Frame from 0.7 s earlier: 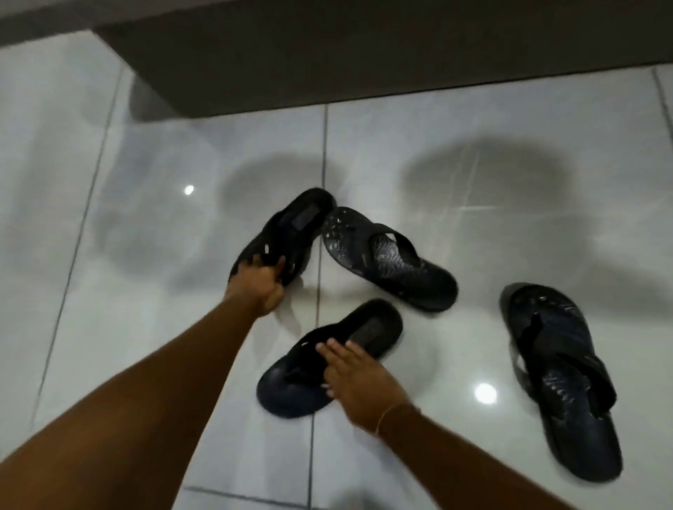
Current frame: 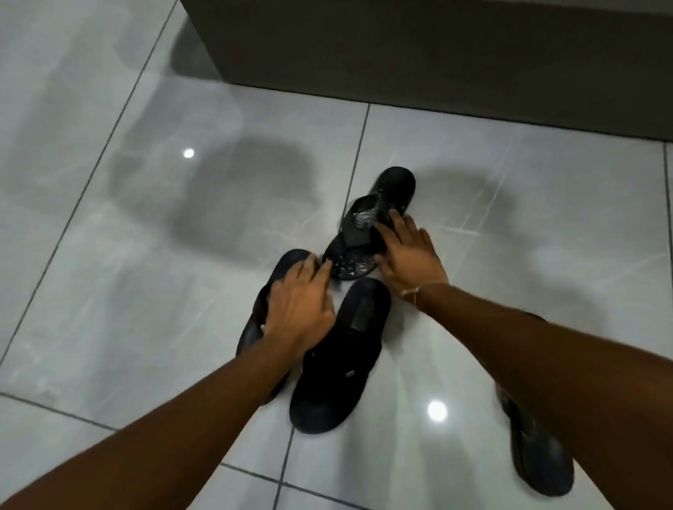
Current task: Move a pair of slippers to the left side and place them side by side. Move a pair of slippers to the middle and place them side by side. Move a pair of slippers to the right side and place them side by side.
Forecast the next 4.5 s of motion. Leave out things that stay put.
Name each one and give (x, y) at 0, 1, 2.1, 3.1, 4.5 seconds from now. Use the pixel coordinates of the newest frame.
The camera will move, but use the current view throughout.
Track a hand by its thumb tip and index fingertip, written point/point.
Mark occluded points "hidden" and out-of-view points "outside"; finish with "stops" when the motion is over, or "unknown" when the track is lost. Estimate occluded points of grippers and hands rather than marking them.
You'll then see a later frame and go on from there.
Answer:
dark flip-flop with rectangular heel label: (273, 322) (302, 320) stops
black flip-flop with patterned footbed: (370, 224) (489, 276) (514, 337) (523, 332) (592, 386)
black flip-flop with patterned footbed: (534, 421) (611, 397) (606, 366) (607, 350) (599, 260)
left hand: (327, 294)/(326, 257) (470, 325)/(492, 284) (518, 369)/(527, 329) (508, 357)/(545, 316) (539, 445)/(566, 411)
right hand: (379, 256)/(379, 223) (600, 428)/(628, 365) (611, 379)/(620, 336) (628, 368)/(627, 327) (611, 260)/(605, 235)

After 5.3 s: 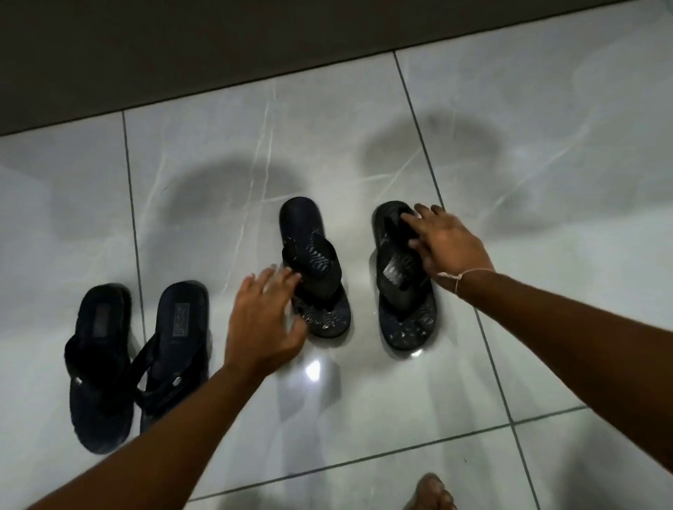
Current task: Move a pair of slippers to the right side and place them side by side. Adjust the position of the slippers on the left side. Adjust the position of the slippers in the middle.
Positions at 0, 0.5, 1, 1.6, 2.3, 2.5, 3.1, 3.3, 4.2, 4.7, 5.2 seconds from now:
dark flip-flop with rectangular heel label: (101, 367) (101, 367) hidden hidden (86, 373) (91, 371) (64, 375) (57, 376) (21, 393) hidden hidden
dark flip-flop with rectangular heel label: (173, 360) (173, 360) (173, 360) (173, 360) (155, 371) (154, 366) (102, 367) (85, 367) (38, 382) (110, 363) hidden
black flip-flop with patterned footbed: (404, 276) (423, 264) (532, 262) (550, 254) (512, 267) (500, 271) (456, 287) (456, 287) (519, 265) (551, 254) (565, 267)
black flip-flop with patterned footbed: (313, 267) (371, 289) (476, 276) (498, 270) stops
left hand: (303, 315)/(298, 270) (367, 338)/(381, 275) (477, 322)/(492, 263) (514, 308)/(514, 247) (80, 419)/(75, 339) (90, 421)/(89, 346) unknown
right hand: (413, 243)/(404, 210) (415, 316)/(421, 256) (525, 308)/(530, 251) (549, 293)/(558, 235) (150, 426)/(155, 359) (165, 408)/(152, 356) unknown

